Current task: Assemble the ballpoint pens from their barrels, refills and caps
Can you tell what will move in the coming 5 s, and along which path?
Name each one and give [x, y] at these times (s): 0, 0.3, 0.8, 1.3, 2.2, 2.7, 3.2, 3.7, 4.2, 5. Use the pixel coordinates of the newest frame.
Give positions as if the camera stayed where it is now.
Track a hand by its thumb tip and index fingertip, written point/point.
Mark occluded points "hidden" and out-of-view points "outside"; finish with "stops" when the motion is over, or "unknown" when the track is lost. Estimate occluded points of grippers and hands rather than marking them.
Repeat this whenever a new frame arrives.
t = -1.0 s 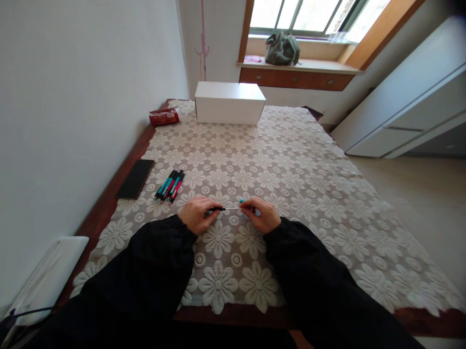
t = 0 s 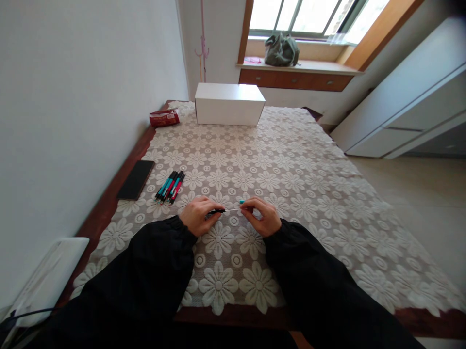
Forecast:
teal pen barrel: [242, 203] [242, 202] [245, 201] [250, 201] [249, 204] [250, 204] [249, 205] [246, 207] [242, 210] [238, 217]
right hand: [243, 210]/[241, 211] [242, 210]/[240, 209] [251, 203]/[244, 200] [250, 203]/[248, 203] [248, 206]/[246, 205] [249, 205]/[245, 205] [247, 206]/[245, 206] [244, 209]/[242, 207] [240, 213]/[236, 211] [235, 219]/[233, 217]

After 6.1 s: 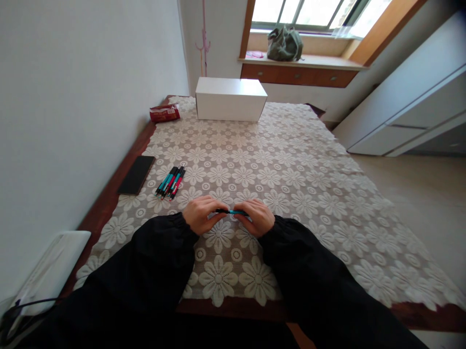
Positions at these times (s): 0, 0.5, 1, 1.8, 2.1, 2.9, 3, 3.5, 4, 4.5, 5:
teal pen barrel: [238, 212] [238, 211] [236, 210] [237, 209] [238, 210] [237, 208] [237, 207] [239, 205] [240, 205] [241, 202] [243, 208]
left hand: [226, 215]/[228, 212] [226, 214]/[227, 211] [225, 213]/[225, 209] [225, 212]/[225, 209] [224, 211]/[224, 208] [224, 209]/[223, 206] [223, 208]/[222, 205] [223, 206]/[222, 203] [217, 199]/[213, 211] [222, 206]/[218, 207] [222, 211]/[221, 209]
right hand: [234, 216]/[234, 213] [235, 215]/[234, 211] [236, 213]/[235, 212] [236, 212]/[238, 211] [235, 213]/[237, 207] [236, 212]/[236, 206] [236, 212]/[237, 206] [240, 208]/[242, 207] [242, 207]/[243, 201] [248, 204]/[246, 201] [265, 195]/[238, 209]

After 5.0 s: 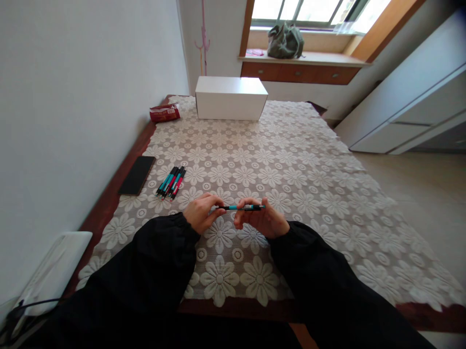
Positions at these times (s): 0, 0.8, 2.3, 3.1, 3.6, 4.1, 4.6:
teal pen barrel: [244, 207] [252, 220] [261, 208] [261, 208] [261, 208] [260, 209] [271, 203]
black pen grip section: [224, 207] [234, 219] [243, 215] [243, 214] [242, 213] [243, 216] [248, 208]
left hand: [223, 210]/[222, 209] [230, 221]/[228, 216] [228, 227]/[235, 223] [228, 227]/[234, 224] [228, 226]/[235, 224] [228, 227]/[235, 224] [226, 214]/[227, 214]
right hand: [266, 195]/[239, 209] [234, 222]/[232, 219] [240, 214]/[241, 218] [241, 213]/[242, 218] [241, 213]/[242, 217] [241, 214]/[241, 218] [255, 198]/[243, 210]

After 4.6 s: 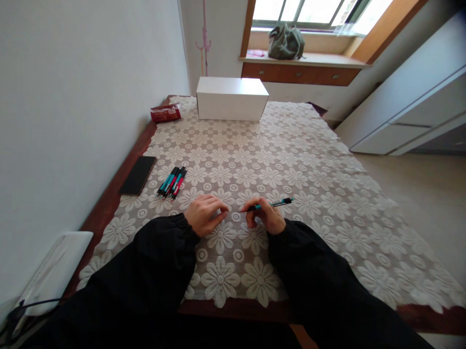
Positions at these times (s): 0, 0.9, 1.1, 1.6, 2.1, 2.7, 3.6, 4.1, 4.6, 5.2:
teal pen barrel: [272, 204] [249, 201] [245, 200] [284, 178] [283, 180] [287, 183] stops
black pen grip section: [249, 208] [229, 205] [226, 201] [272, 167] [281, 171] stops
red pen barrel: [180, 180] [180, 180] [180, 180] [181, 180] [180, 179] [211, 176] [236, 216] stops
black pen grip section: [174, 195] [174, 195] [174, 195] hidden hidden hidden [223, 215] [225, 217] [223, 214] [222, 213]
left hand: [226, 215]/[228, 214] [225, 210]/[228, 207] [222, 205]/[225, 202] [186, 186]/[181, 184] [181, 185]/[177, 183] [207, 188]/[204, 190] [227, 221]/[227, 217] stops
right hand: [256, 199]/[243, 210] [267, 192]/[246, 205] [265, 195]/[249, 202] [286, 187]/[289, 183] [282, 191]/[285, 192] [260, 195]/[259, 199] [237, 218]/[236, 218] [236, 218]/[238, 221] [236, 217]/[237, 216] [236, 218]/[236, 217]

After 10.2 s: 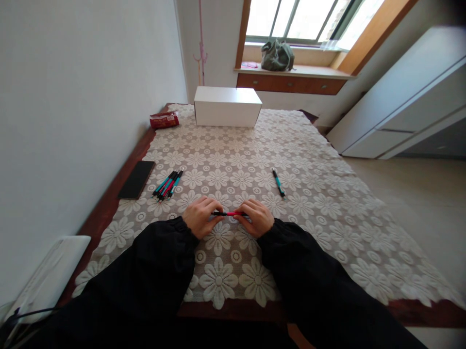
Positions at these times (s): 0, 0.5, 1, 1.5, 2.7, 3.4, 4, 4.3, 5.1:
red pen barrel: [234, 214] [235, 212] [235, 211] [239, 208] [244, 205] [251, 198] [250, 199] [249, 199] [245, 203]
black pen grip section: [220, 213] [219, 211] [219, 211] [216, 208] [213, 203] [211, 200] [205, 196] [206, 199] [206, 201]
left hand: [224, 217]/[221, 214] [222, 213]/[219, 214] [220, 213]/[220, 213] [215, 210]/[218, 210] [210, 204]/[214, 204] [210, 202]/[215, 199] [205, 197]/[208, 197] [207, 202]/[208, 200] [209, 203]/[212, 204]
right hand: [234, 216]/[236, 217] [234, 214]/[237, 215] [236, 213]/[235, 212] [240, 209]/[239, 210] [250, 204]/[241, 204] [257, 199]/[246, 198] [252, 199]/[248, 198] [251, 200]/[248, 199] [245, 205]/[242, 206]

